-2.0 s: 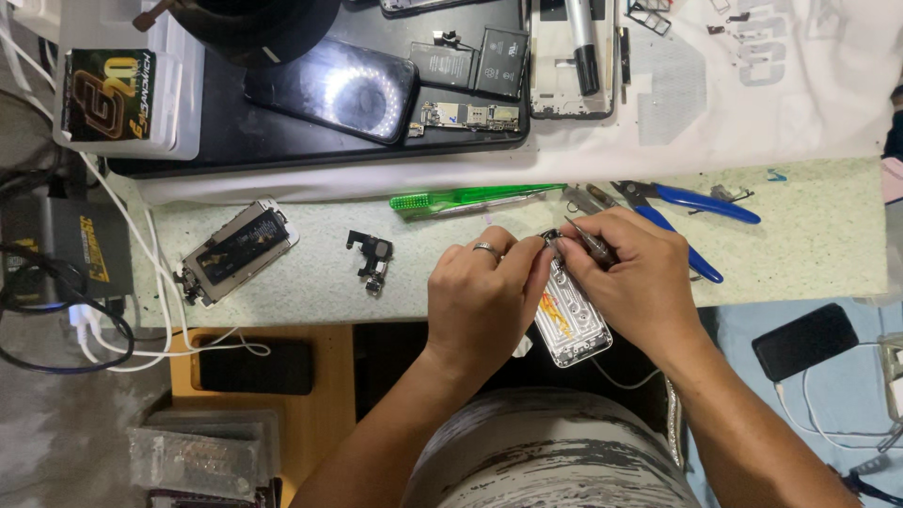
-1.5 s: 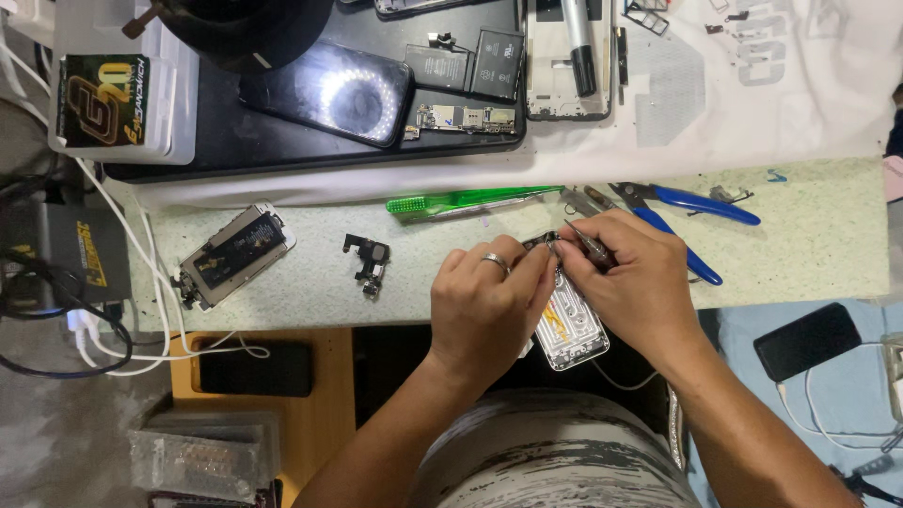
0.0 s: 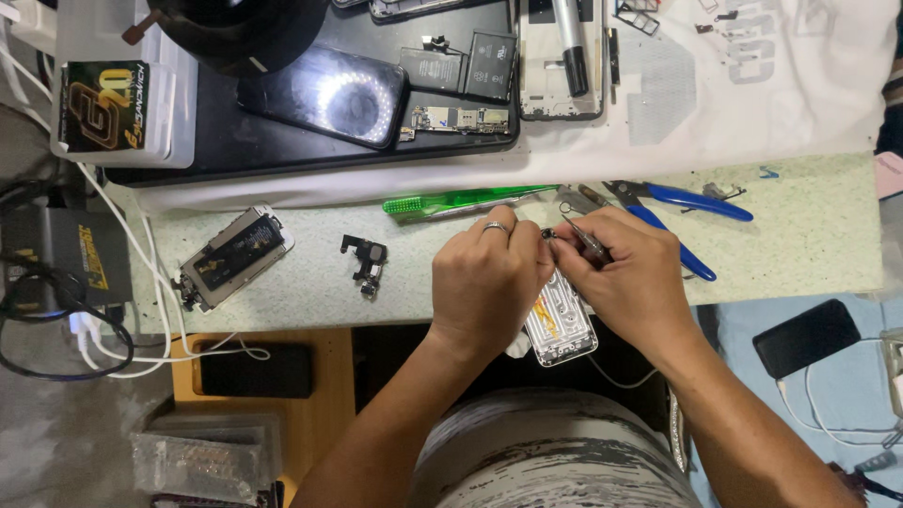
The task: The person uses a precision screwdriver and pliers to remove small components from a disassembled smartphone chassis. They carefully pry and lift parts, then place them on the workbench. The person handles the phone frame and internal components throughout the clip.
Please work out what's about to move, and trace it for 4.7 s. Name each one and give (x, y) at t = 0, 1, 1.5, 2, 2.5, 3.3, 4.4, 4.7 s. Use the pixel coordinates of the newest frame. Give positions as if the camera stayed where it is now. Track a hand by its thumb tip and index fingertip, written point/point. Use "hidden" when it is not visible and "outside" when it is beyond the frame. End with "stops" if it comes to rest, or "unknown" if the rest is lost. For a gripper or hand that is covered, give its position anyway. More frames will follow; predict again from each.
red-capped precision screwdriver: (594, 247) (642, 281) (623, 281) (612, 276) stops
left hand: (538, 242)/(521, 253) (526, 232)/(521, 233) (526, 229)/(518, 235) (522, 233)/(518, 235) (525, 240)/(522, 236) (524, 240)/(520, 236) (523, 238)/(518, 235) (524, 245)/(523, 236)
right hand: (556, 244)/(563, 226) (630, 283)/(636, 250) (617, 287)/(617, 265) (599, 276)/(600, 258) (597, 284)/(597, 259) (596, 287)/(598, 262) (597, 279)/(599, 259) (591, 281)/(597, 256)

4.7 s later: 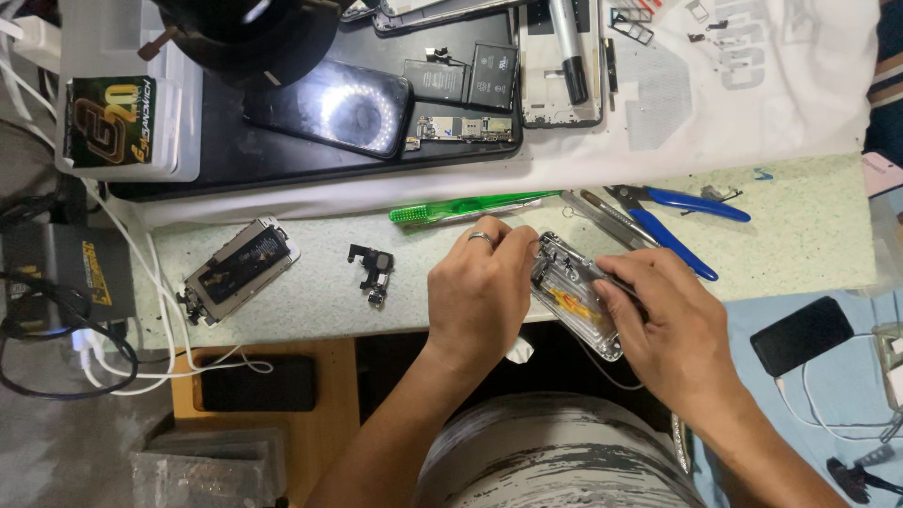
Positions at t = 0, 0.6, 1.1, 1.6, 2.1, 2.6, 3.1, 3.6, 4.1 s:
silver phone chassis with orange tape: (577, 295) (576, 293) (579, 295) (578, 310) (575, 311) stops
red-capped precision screwdriver: (621, 284) (635, 282) (661, 271) (640, 274) (633, 271) (631, 274) (560, 210) (587, 197) (601, 212)
left hand: (533, 250)/(532, 241) (563, 317)/(566, 291) (556, 325)/(558, 286) (554, 336)/(558, 300) (558, 335)/(560, 303) (551, 334)/(558, 308) (547, 336)/(556, 310) (554, 339)/(558, 311) (553, 340)/(559, 311)
right hand: (601, 284)/(606, 259) (612, 279)/(612, 256) (662, 281)/(670, 260) (637, 278)/(645, 256) (615, 273)/(619, 255) (612, 273)/(618, 256) (559, 233)/(565, 179) (578, 219)/(579, 193) (581, 226)/(591, 204)

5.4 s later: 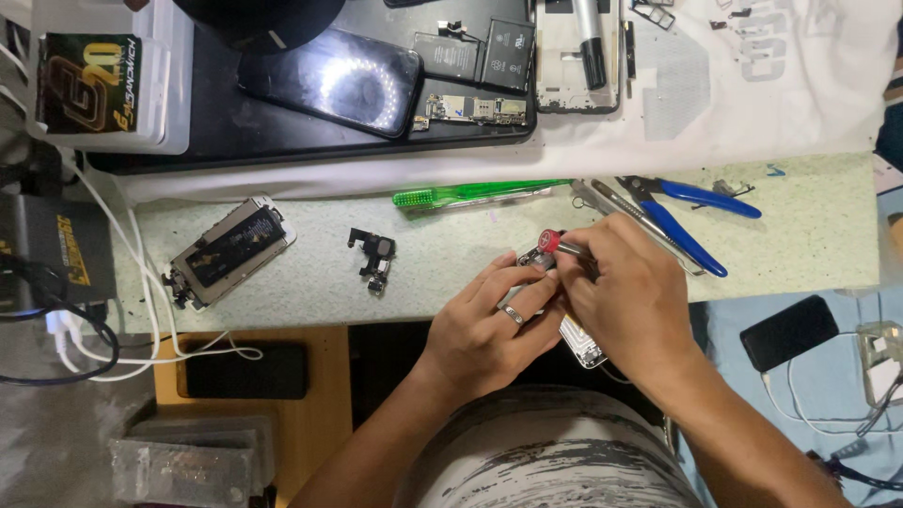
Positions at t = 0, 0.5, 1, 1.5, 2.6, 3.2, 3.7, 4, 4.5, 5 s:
silver phone chassis with orange tape: (573, 303) (574, 304) (577, 296) (582, 297) (582, 294) (576, 293) (576, 293) (576, 293) (558, 272) (560, 259)
red-capped precision screwdriver: (570, 250) (559, 255) (599, 246) (637, 234) (655, 234) (619, 252) (604, 255) (575, 249) stops
small black flex cable: hidden hidden hidden (580, 246) (572, 234) (510, 213) (510, 220) (499, 214) (499, 208) (518, 229)
left hand: (557, 326)/(564, 307) (553, 322)/(562, 301) (555, 326)/(565, 294) (579, 339)/(567, 297) (575, 265)/(559, 233) (520, 232)/(511, 192) (519, 239)/(515, 204) (511, 234)/(501, 188) (511, 233)/(495, 183) (521, 249)/(508, 190)
right hand: (562, 253)/(573, 240) (570, 253)/(578, 247) (592, 249)/(592, 246) (602, 229)/(591, 235) (597, 233)/(597, 240) (596, 236)/(604, 201) (610, 244)/(614, 218) (594, 325)/(613, 284) (560, 327)/(568, 288) (527, 261)/(532, 229)

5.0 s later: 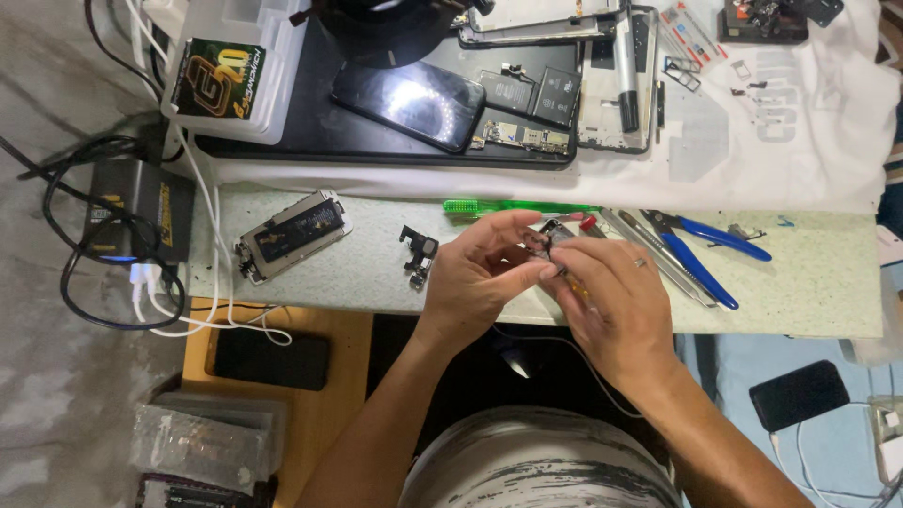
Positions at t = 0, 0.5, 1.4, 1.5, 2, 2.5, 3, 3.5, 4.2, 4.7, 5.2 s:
small black flex cable: (545, 250) (564, 255) (568, 254) (566, 254) (570, 250) (569, 249) (567, 248) (563, 245) (570, 240) (567, 248) (558, 258)
left hand: (546, 268)/(538, 218) (546, 267)/(552, 248) (542, 251)/(550, 248) (540, 249)/(548, 251) (537, 242)/(541, 246) (535, 242)/(540, 240) (534, 241)/(539, 237) (531, 241)/(536, 234) (533, 245)/(541, 239) (531, 243)/(541, 241) (540, 251)/(548, 250)
right hand: (550, 279)/(559, 247) (586, 263)/(581, 256) (599, 250)/(574, 261) (601, 248)/(572, 262) (603, 260)/(576, 247) (604, 264)/(579, 247) (605, 263)/(580, 248) (593, 275)/(585, 258) (604, 256)/(598, 259) (599, 266)/(595, 267) (578, 260)/(579, 229)

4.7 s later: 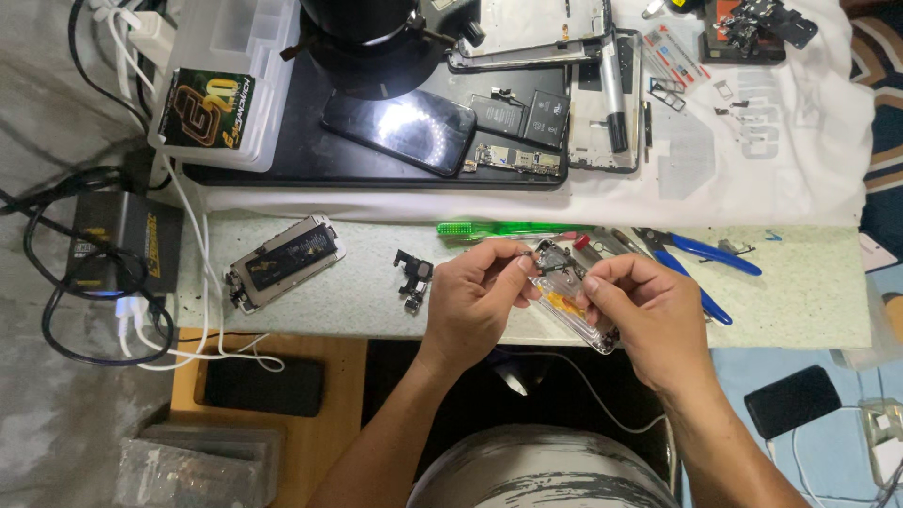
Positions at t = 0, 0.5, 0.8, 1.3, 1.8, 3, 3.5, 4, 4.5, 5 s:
small black flex cable: (560, 265) (551, 276) (542, 267) (546, 270) (546, 280) (565, 272) (566, 273) (559, 260) (574, 268) (576, 208)
left hand: (525, 261)/(535, 259) (534, 269)/(542, 268) (540, 274)/(546, 273) (534, 272)/(541, 267) (537, 278)/(539, 275) (538, 286)/(547, 258) (547, 292)/(542, 254) (541, 281)/(537, 261) (515, 324)/(501, 302) (522, 372)/(510, 348)
right hand: (591, 282)/(587, 283) (572, 277)/(571, 247) (557, 274)/(551, 262) (562, 270)/(556, 266) (556, 277)/(552, 275) (575, 259)/(572, 256) (576, 257)/(571, 255) (585, 251)/(569, 246) (598, 279)/(590, 264) (594, 224)/(582, 193)

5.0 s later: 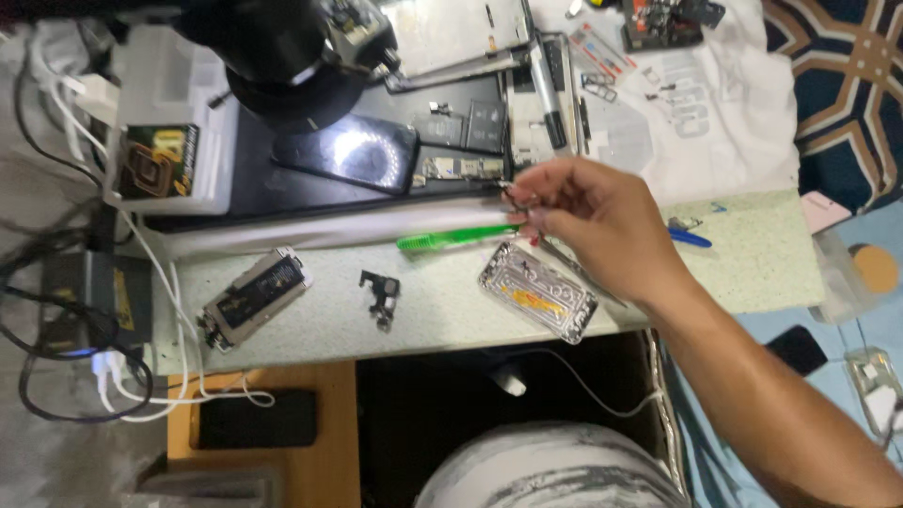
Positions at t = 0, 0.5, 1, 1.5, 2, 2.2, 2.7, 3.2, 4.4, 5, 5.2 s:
silver phone chassis with orange tape: (539, 292) (539, 292) (539, 292) (539, 284) (537, 295) (536, 290) (530, 288) (528, 268) (529, 268) (509, 304) (506, 304)
small black flex cable: (516, 202) (445, 83) (441, 99) stops
left hand: (487, 363)/(474, 342) (484, 362)/(472, 343) (477, 356)/(466, 340) (460, 359)/(450, 344) (350, 392)/(337, 377) (440, 336)/(432, 336) (474, 287)/(460, 271) (477, 289)/(464, 262) (492, 300)/(462, 258) (479, 345)/(448, 298) (476, 343)/(447, 291)
right hand: (537, 215)/(522, 187) (465, 66)/(440, 58) (570, 227)/(564, 216) (573, 347)/(568, 311) (571, 345)/(567, 324) (571, 340)/(572, 319) (562, 338)/(562, 316) (587, 292)/(585, 269) (590, 279)/(585, 252) (544, 333)/(547, 313) (535, 302)/(526, 284)

